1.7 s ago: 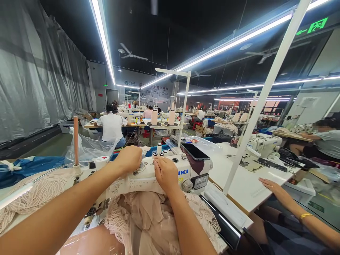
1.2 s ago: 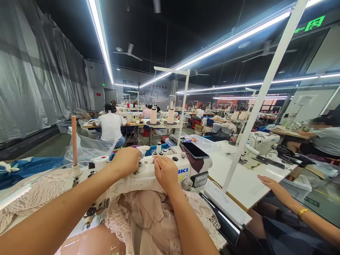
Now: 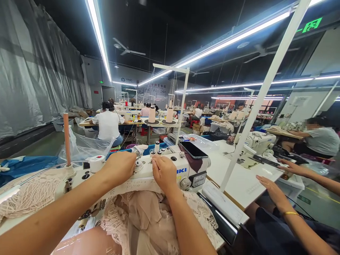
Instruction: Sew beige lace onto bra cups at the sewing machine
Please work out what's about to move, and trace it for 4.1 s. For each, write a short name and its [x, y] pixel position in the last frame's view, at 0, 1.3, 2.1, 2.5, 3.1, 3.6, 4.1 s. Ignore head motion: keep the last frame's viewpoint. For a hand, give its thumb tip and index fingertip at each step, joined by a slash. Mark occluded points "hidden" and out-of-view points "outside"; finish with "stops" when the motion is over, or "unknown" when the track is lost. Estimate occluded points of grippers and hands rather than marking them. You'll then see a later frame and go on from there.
pile of beige lace garments: [151, 223] [151, 223] [160, 230] [161, 220] [156, 232] stops
left hand: [135, 161]/[132, 167] [150, 171]/[141, 162] [136, 220]/[140, 209] [138, 230]/[142, 208] outside outside outside
right hand: [155, 161]/[151, 161] [166, 184]/[161, 187] [143, 200]/[143, 195] [131, 182]/[132, 172] outside outside outside/[98, 254]

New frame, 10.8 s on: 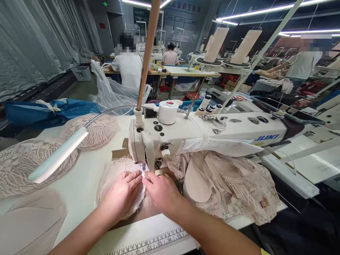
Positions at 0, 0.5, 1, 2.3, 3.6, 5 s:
beige lace bra cup: [120, 183] [121, 174] [121, 171] [124, 214] [130, 211] [114, 199]
left hand: [139, 182]/[143, 182] [139, 175]/[139, 181] [136, 172]/[137, 175] [98, 169]/[97, 172] [138, 188]/[144, 174] [139, 194]/[137, 200]
right hand: [150, 182]/[146, 183] [151, 181]/[143, 172] [155, 182]/[143, 174] [149, 200]/[146, 196] [150, 184]/[147, 178] [157, 185]/[153, 186]

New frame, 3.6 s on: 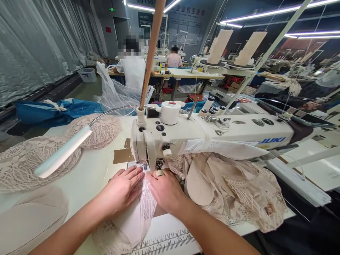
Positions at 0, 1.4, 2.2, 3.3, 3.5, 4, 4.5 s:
beige lace bra cup: [130, 211] [114, 197] [116, 195] [113, 197] [114, 196] [114, 189] [118, 177]
left hand: [138, 188]/[145, 174] [139, 194]/[137, 200] [135, 203]/[146, 202] [134, 202]/[149, 192] [133, 200]/[147, 189] [130, 192]/[145, 181] [132, 179]/[145, 173]
right hand: [150, 184]/[148, 179] [158, 186]/[153, 187] [159, 211]/[147, 206] [162, 204]/[151, 202] [162, 204]/[151, 202] [159, 198]/[153, 198] [155, 186]/[149, 185]

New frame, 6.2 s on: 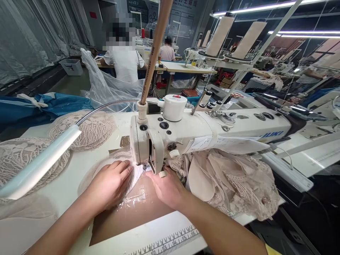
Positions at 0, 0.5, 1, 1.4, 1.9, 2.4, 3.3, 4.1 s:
beige lace bra cup: [110, 177] [121, 198] [123, 197] [123, 189] [124, 184] [122, 180] [120, 176] [120, 175]
left hand: [128, 176]/[133, 172] [136, 185]/[144, 180] [135, 184]/[144, 176] [133, 184]/[144, 176] [138, 181]/[145, 179] [138, 179]/[142, 180] [139, 183]/[145, 178] [141, 185]/[146, 177]

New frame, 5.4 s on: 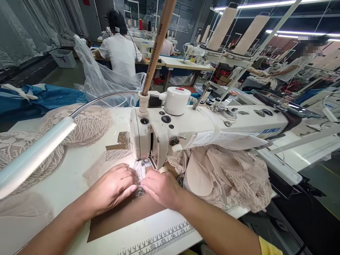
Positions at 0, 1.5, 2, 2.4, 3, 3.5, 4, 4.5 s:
beige lace bra cup: [116, 176] [114, 172] [113, 170] [108, 165] [94, 160] stops
beige bra cup with mesh: [24, 220] [24, 220] [24, 220] [24, 220] [24, 220] [31, 251] [133, 204] [133, 206]
left hand: [137, 187]/[137, 190] [136, 187]/[144, 183] [136, 178]/[143, 175] [130, 169]/[137, 164] [110, 164]/[111, 151] outside [129, 182]/[129, 184] [140, 188]/[143, 183]
right hand: [142, 185]/[144, 187] [153, 174]/[146, 169] [152, 178]/[143, 170] [153, 178]/[143, 172] [151, 177]/[141, 173] [151, 177]/[142, 176] [147, 195]/[149, 197] [147, 189]/[147, 186]

